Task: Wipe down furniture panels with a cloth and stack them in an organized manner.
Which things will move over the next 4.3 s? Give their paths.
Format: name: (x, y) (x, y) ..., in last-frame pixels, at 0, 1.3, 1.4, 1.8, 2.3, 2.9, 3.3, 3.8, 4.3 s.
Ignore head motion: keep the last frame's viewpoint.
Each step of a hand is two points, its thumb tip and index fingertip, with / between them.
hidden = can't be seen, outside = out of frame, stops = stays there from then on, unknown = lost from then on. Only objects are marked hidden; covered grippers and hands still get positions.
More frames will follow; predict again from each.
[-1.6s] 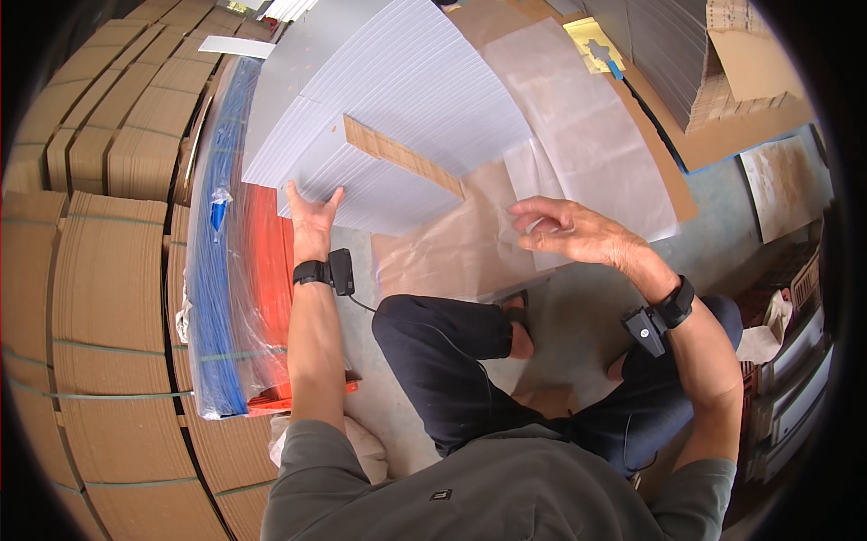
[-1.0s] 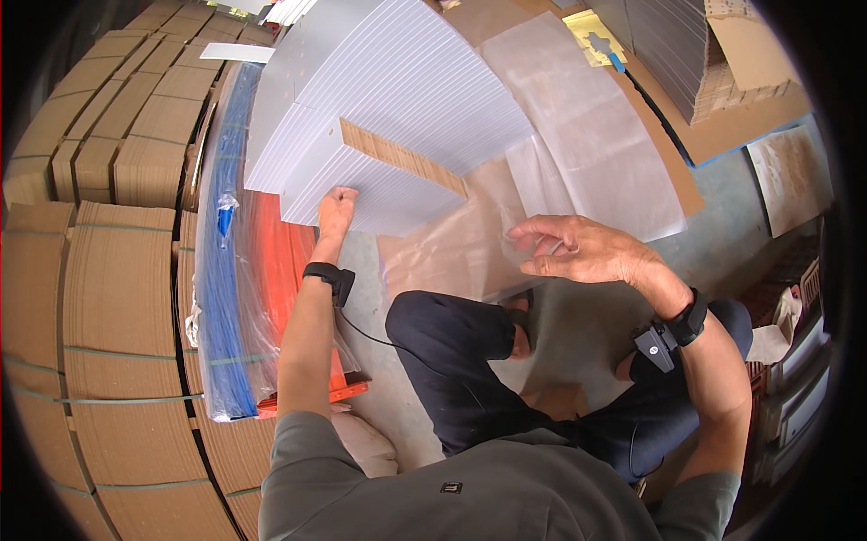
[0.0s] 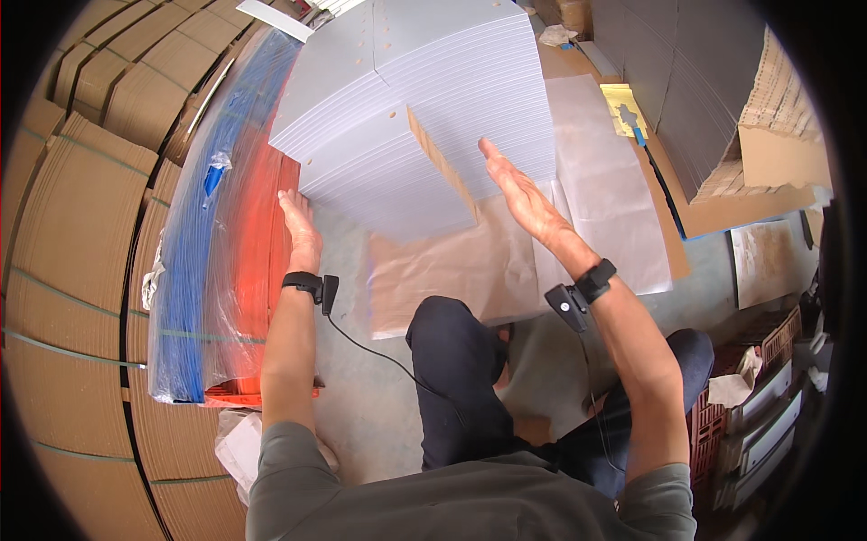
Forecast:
left hand: (277, 192)/(288, 191) (277, 203)/(300, 189) (289, 208)/(313, 199) (326, 187)/(344, 184) (350, 169)/(369, 170) (404, 194)/(406, 192) (458, 254)/(457, 245) (556, 324)/(567, 305) (610, 334)/(617, 324)
right hand: (493, 166)/(487, 147) (465, 114)/(470, 114) (499, 127)/(501, 128) (547, 177)/(544, 180) (572, 214)/(564, 215) (572, 236)/(562, 231) (665, 217)/(652, 207) (670, 293)/(667, 281) (723, 364)/(756, 368)

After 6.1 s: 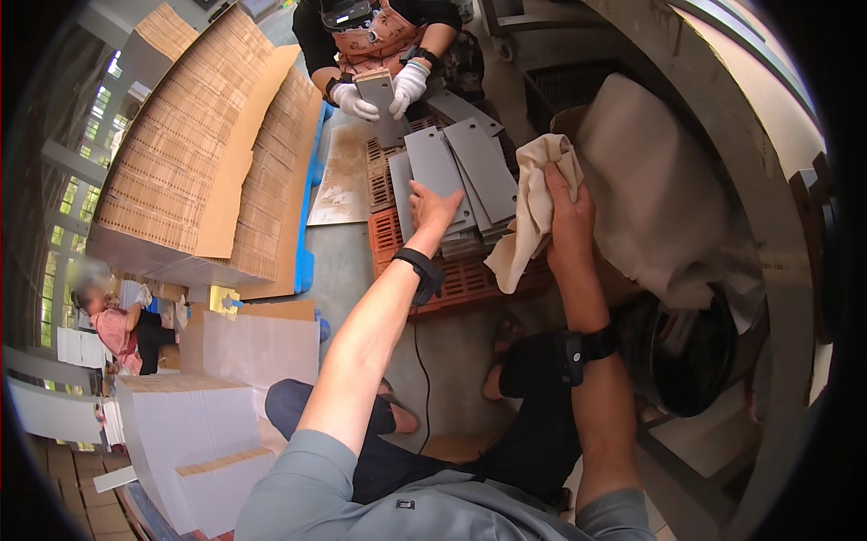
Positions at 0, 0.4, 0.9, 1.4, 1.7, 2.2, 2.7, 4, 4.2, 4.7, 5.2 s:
cream wiping cloth: (532, 203) (482, 225) (354, 341) (306, 387) (311, 275) (266, 303) (402, 406) (344, 262) (314, 327) (337, 329) (359, 271)
grey panel with two holes: (438, 176) (387, 196) (268, 332) (263, 357) (281, 381) (285, 377) (236, 364) (280, 373) (261, 373) (294, 392) (281, 400)
left hand: (461, 195)/(406, 182) (415, 213)/(373, 197) (266, 313)/(307, 280) (272, 335)/(307, 308) (293, 348)/(345, 335) (295, 343)/(345, 328) (243, 337)/(276, 305) (302, 335)/(337, 321) (303, 340)/(323, 324) (333, 354)/(362, 374) (312, 366)/(374, 355)
right hand: (551, 168)/(551, 159) (486, 191)/(487, 185) (346, 332)/(345, 305) (320, 381)/(290, 352) (315, 244)/(315, 225) (298, 273)/(271, 254) (393, 428)/(377, 428) (359, 226)/(359, 210) (342, 313)/(331, 297) (312, 277)/(315, 257) (361, 215)/(362, 196)

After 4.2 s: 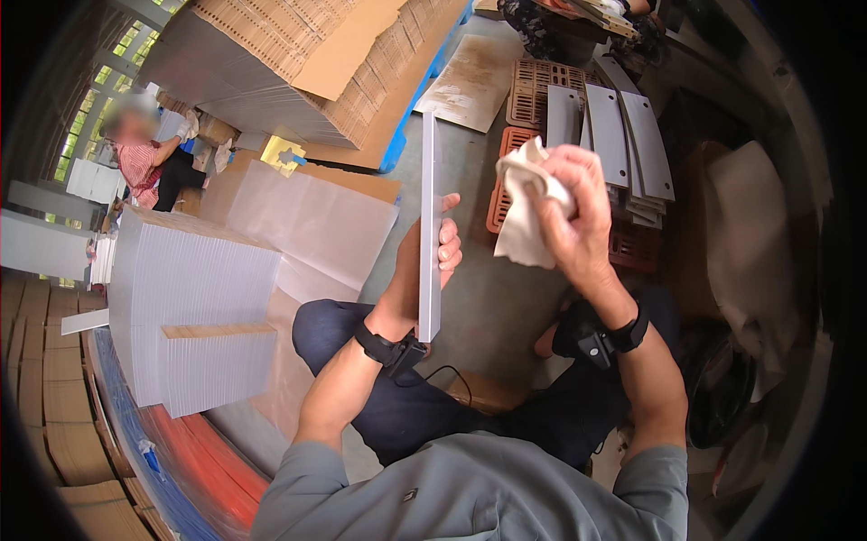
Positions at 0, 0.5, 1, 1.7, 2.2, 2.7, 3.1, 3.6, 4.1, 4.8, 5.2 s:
cream wiping cloth: (526, 200) (516, 215) (561, 166) (429, 296) (486, 349) (530, 175) (577, 196) (565, 221) (560, 259) (581, 264) (546, 222)
grey panel with two holes: (429, 227) (475, 269) (487, 270) (431, 238) (412, 222) (487, 268) (453, 231) (373, 254) (350, 253) stops
grey panel with two holes: hidden hidden hidden hidden hidden (555, 119) (555, 119) (555, 119) (555, 119) (567, 124) (583, 137)
left hand: (428, 214)/(455, 206) (461, 244)/(495, 278) (447, 246)/(509, 263) (401, 207)/(461, 209) (379, 205)/(445, 198) (454, 241)/(509, 260) (474, 261)/(430, 215) (396, 242)/(363, 251) (366, 247)/(337, 261) (547, 154)/(538, 160) (517, 181)/(516, 178)
right hand: (531, 201)/(535, 178) (494, 148)/(500, 130) (570, 118)/(578, 102) (437, 306)/(424, 291) (480, 363)/(462, 345) (529, 158)/(529, 141) (571, 156)/(577, 146) (557, 188)/(557, 174) (549, 239)/(545, 224) (566, 239)/(566, 224) (545, 217)/(539, 192)

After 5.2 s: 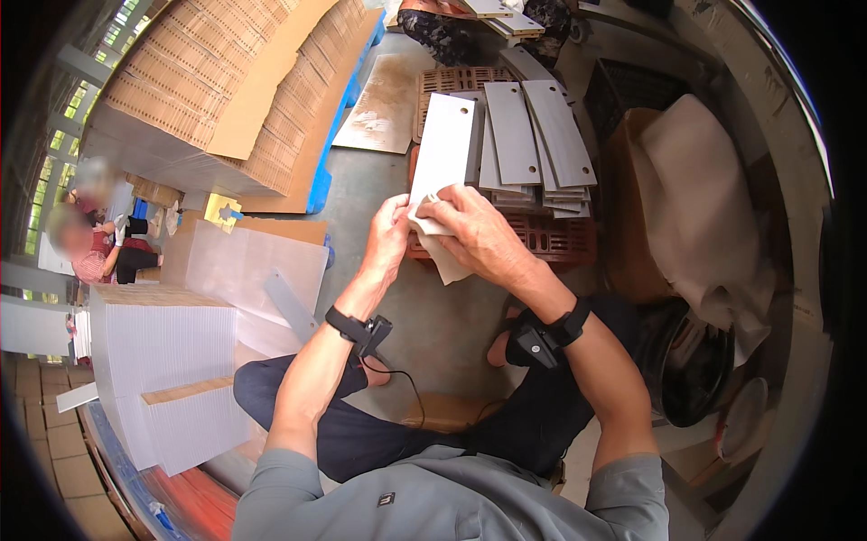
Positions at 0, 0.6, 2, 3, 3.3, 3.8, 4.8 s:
cream wiping cloth: (440, 243) (469, 206) (401, 318) (403, 319) (404, 315) (340, 231) (347, 326)
grey panel with two holes: (442, 153) (369, 291) (264, 335) (279, 317) (284, 313) (318, 315) (271, 299)
left hand: (414, 205)/(416, 201) (347, 324)/(343, 302) (299, 308)/(357, 266) (303, 294)/(359, 261) (303, 290)/(356, 258) (318, 277)/(377, 252) (291, 284)/(343, 253)
right hand: (440, 237)/(426, 215) (465, 168)/(468, 160) (372, 300)/(349, 256) (370, 312)/(361, 243) (381, 300)/(368, 241) (335, 238)/(324, 180) (372, 327)/(328, 316)

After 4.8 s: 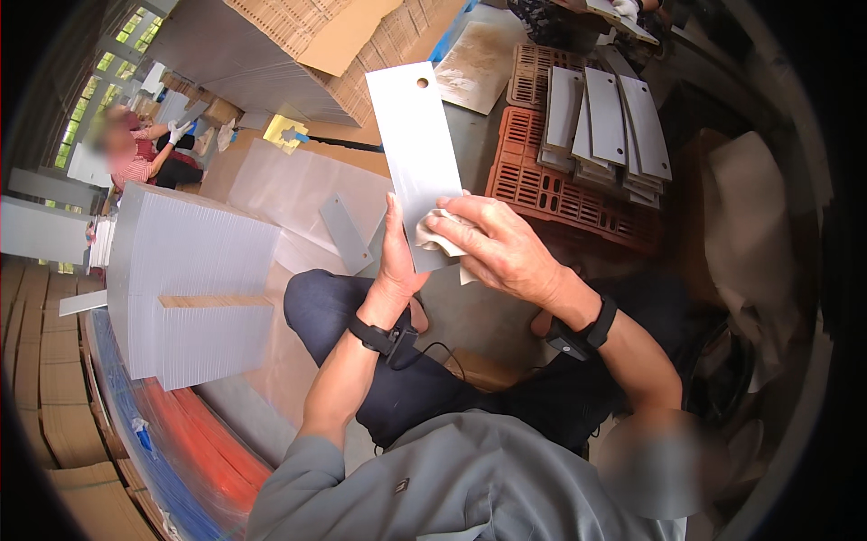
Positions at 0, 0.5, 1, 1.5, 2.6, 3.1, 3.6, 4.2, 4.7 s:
cream wiping cloth: (444, 239) (548, 100) (435, 255) (504, 152) (477, 296) (499, 257) (513, 270) (523, 267) (553, 258)
grey panel with two holes: (417, 165) (466, 193) (444, 204) (470, 237) (350, 193) (370, 220) (343, 236) stops
left hand: (383, 192)/(440, 176) (421, 218)/(474, 219) (422, 247)/(445, 243) (425, 219)/(488, 238) (330, 203)/(387, 179) (395, 218)/(361, 226) (363, 240)/(331, 250) (540, 135)/(521, 134) (524, 131)/(519, 137)
right hand: (465, 249)/(433, 222) (557, 73)/(554, 59) (416, 269)/(383, 238) (480, 120)/(486, 99) (487, 278)/(476, 267) (498, 253)/(495, 240) (510, 267)/(508, 256) (522, 261)/(520, 248) (553, 253)/(552, 242)

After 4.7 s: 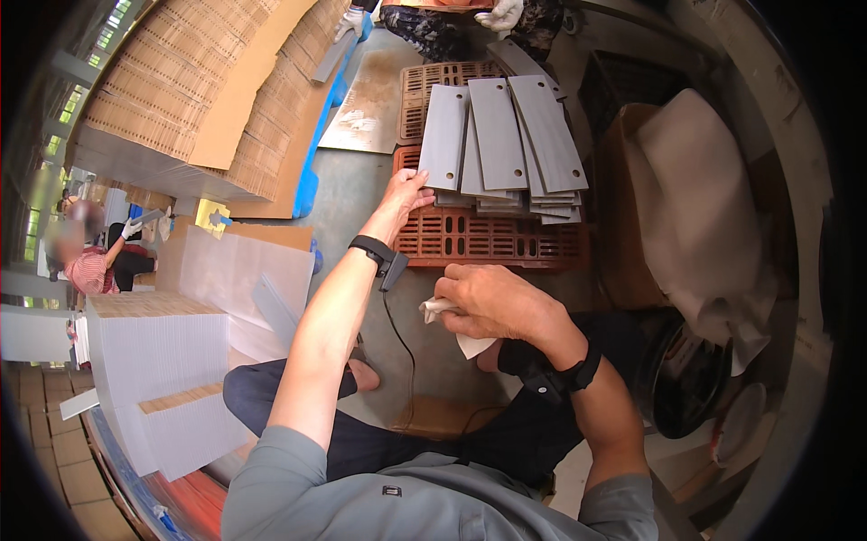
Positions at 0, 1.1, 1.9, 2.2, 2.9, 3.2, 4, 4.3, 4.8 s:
cream wiping cloth: (457, 323) (406, 246) (360, 308) (368, 298) (374, 272) (354, 253) (374, 254) (354, 236) (334, 255)
grey panel with two holes: (443, 137) (294, 318) (251, 359) (256, 346) (261, 344) (262, 348) (280, 341) (275, 331) (292, 337)
left hand: (426, 171)/(424, 177) (318, 359)/(317, 342) (272, 316)/(338, 285) (278, 310)/(344, 283) (287, 314)/(353, 286) (308, 316)/(368, 296) (305, 307)/(370, 285) (287, 294)/(356, 278) (300, 292)/(361, 277)
right hand: (454, 320)/(454, 305) (402, 193)/(404, 187) (334, 319)/(318, 265) (347, 305)/(329, 253) (351, 261)/(354, 216) (317, 281)/(354, 185) (338, 247)/(365, 183) (351, 230)/(350, 187) (348, 301)/(316, 301)

